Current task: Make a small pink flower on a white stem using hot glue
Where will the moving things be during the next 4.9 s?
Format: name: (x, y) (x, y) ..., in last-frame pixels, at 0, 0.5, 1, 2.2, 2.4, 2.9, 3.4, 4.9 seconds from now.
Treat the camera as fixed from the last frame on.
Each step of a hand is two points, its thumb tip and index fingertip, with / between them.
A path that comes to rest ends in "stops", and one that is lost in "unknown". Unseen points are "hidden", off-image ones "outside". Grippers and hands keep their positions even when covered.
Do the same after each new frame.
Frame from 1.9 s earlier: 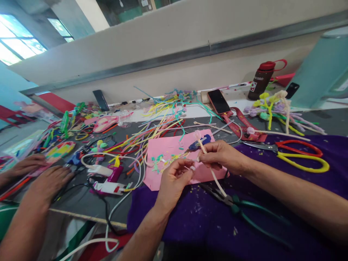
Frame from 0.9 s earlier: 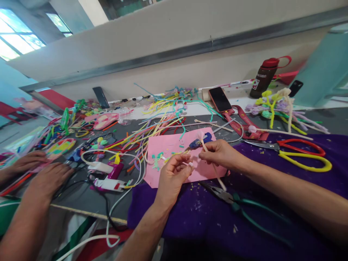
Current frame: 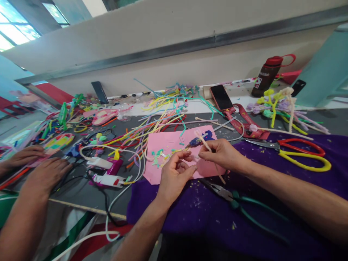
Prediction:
white pipe cleaner stem with flower head: (212, 158) (215, 155) (211, 159) (171, 177) (176, 179) (187, 181) (192, 178) (195, 177)
small pink pipe cleaner piece: (195, 158) (201, 147) (196, 150) hidden hidden (201, 149) (201, 152) (197, 157)
left hand: (196, 166)/(191, 154) (191, 162)/(192, 166) (194, 156)/(194, 154) (168, 150)/(172, 150) (173, 151)/(177, 152) (183, 154)/(187, 155) (190, 158)/(191, 157) (193, 157)/(194, 163)
right hand: (201, 155)/(205, 159) (205, 146)/(207, 153) (199, 151)/(205, 158) (216, 145)/(210, 148) (212, 145)/(207, 151) (204, 148)/(206, 152) (203, 151)/(203, 157) (200, 154)/(203, 159)

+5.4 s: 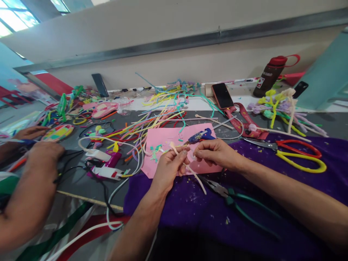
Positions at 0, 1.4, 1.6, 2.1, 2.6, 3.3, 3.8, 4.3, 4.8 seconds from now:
small pink pipe cleaner piece: (193, 156) (193, 158) (193, 157) (192, 158) (192, 157) (199, 150) (196, 154) (193, 159) (189, 155)
left hand: (188, 152)/(190, 150) (191, 156)/(189, 156) (191, 156)/(189, 157) (192, 158)/(188, 157) (192, 159)/(187, 155) (190, 156)/(188, 155) (191, 156)/(189, 154) (194, 158)/(192, 155) (188, 154)/(187, 154)
right hand: (197, 154)/(198, 160) (197, 153)/(198, 163) (196, 151)/(197, 163) (195, 158)/(194, 161) (197, 156)/(197, 159) (203, 146)/(200, 151) (200, 154)/(202, 153) (198, 159)/(197, 161) (202, 144)/(203, 148)

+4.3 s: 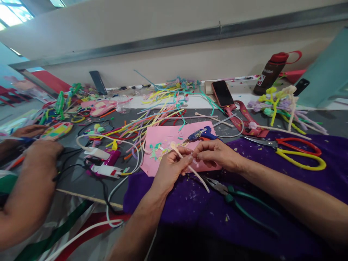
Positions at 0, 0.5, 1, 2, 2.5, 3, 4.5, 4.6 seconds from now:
white pipe cleaner stem with flower head: (191, 168) (189, 169) (191, 170) (191, 173) (187, 167) (190, 168) (191, 177) (191, 179)
small pink pipe cleaner piece: (192, 157) (188, 153) (191, 157) (191, 157) (187, 152) (192, 154) (198, 151) hidden
left hand: (194, 156)/(192, 153) (188, 152)/(187, 152) (188, 152)/(187, 153) (191, 154)/(189, 157) (187, 151)/(185, 152) (193, 155)/(189, 154) (191, 157)/(197, 153) (192, 157)/(198, 154)
right hand: (198, 157)/(196, 159) (201, 141)/(202, 146) (193, 158)/(196, 161) (193, 169)/(190, 163) (254, 114)/(253, 126) (269, 130)/(262, 135) (204, 149)/(200, 151) (206, 148)/(201, 149)

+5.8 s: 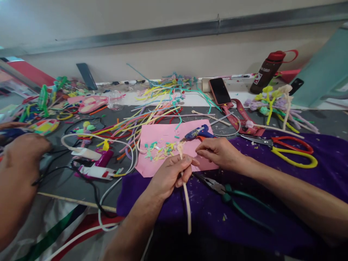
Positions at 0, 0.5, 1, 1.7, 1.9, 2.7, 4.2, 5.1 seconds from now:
white pipe cleaner stem with flower head: (185, 188) (190, 174) (190, 177) (191, 186) (188, 186) (184, 185) (181, 182) (179, 181)
blue hot glue gun: (199, 133) (199, 133) (199, 133) (202, 132) (208, 122) (216, 114) (211, 131) (208, 135)
left hand: (191, 158)/(199, 164) (188, 153)/(194, 153) (184, 150)/(185, 152) (190, 157)/(192, 159) (187, 154)/(190, 157) (181, 152)/(185, 156) (175, 150)/(180, 152) (173, 150)/(178, 152)
right hand: (199, 152)/(198, 157) (187, 177)/(196, 185) (199, 155)/(204, 163) (213, 139)/(214, 139) (216, 132)/(213, 131) (219, 137)/(215, 125) (217, 151)/(215, 148) (216, 155)/(211, 148)

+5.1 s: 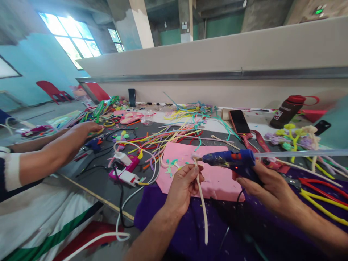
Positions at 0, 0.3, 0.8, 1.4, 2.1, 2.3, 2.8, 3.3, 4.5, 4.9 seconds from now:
white pipe cleaner stem with flower head: (202, 199) (202, 200) (201, 199) (201, 199) (207, 208) (207, 206) (207, 204) (205, 203) (198, 200) (199, 203)
blue hot glue gun: (233, 160) (235, 158) (232, 160) (229, 164) (223, 157) (220, 161) (217, 162) stops
left hand: (200, 167)/(202, 171) (201, 168)/(203, 172) (199, 167)/(202, 170) (198, 167)/(201, 170) (212, 179)/(214, 183) (215, 181)/(215, 185) (218, 184)/(217, 191) (214, 181)/(214, 185) (204, 173)/(206, 177) (206, 174)/(208, 179)
right hand: (241, 180)/(236, 173) (240, 178)/(237, 171) (239, 180)/(233, 170) (238, 184)/(232, 177) (230, 166)/(230, 167) (230, 167)/(228, 163) (228, 176)/(226, 176) (234, 171)/(234, 175) (214, 169)/(214, 171) (218, 170)/(216, 168)

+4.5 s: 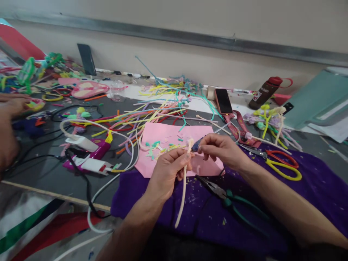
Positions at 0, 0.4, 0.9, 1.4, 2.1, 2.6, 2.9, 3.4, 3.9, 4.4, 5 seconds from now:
white pipe cleaner stem with flower head: (185, 183) (185, 185) (191, 190) (190, 188) (180, 190) (177, 196) (177, 198) (180, 194) (190, 188) (183, 185) (182, 188)
left hand: (191, 155)/(192, 159) (193, 156)/(194, 160) (197, 156)/(194, 164) (195, 156)/(192, 163) (198, 162)/(200, 171) (202, 168)/(201, 178) (203, 170)/(202, 181) (199, 163)/(200, 173) (196, 156)/(196, 163) (192, 155)/(195, 160) (196, 161)/(200, 169)
right hand: (200, 149)/(200, 152) (205, 151)/(203, 148) (204, 160)/(199, 154) (205, 154)/(202, 152) (214, 150)/(213, 153) (213, 151)/(213, 154) (212, 154)/(211, 155) (213, 150)/(208, 143) (216, 149)/(211, 145) (221, 140)/(218, 139) (204, 156)/(200, 146)

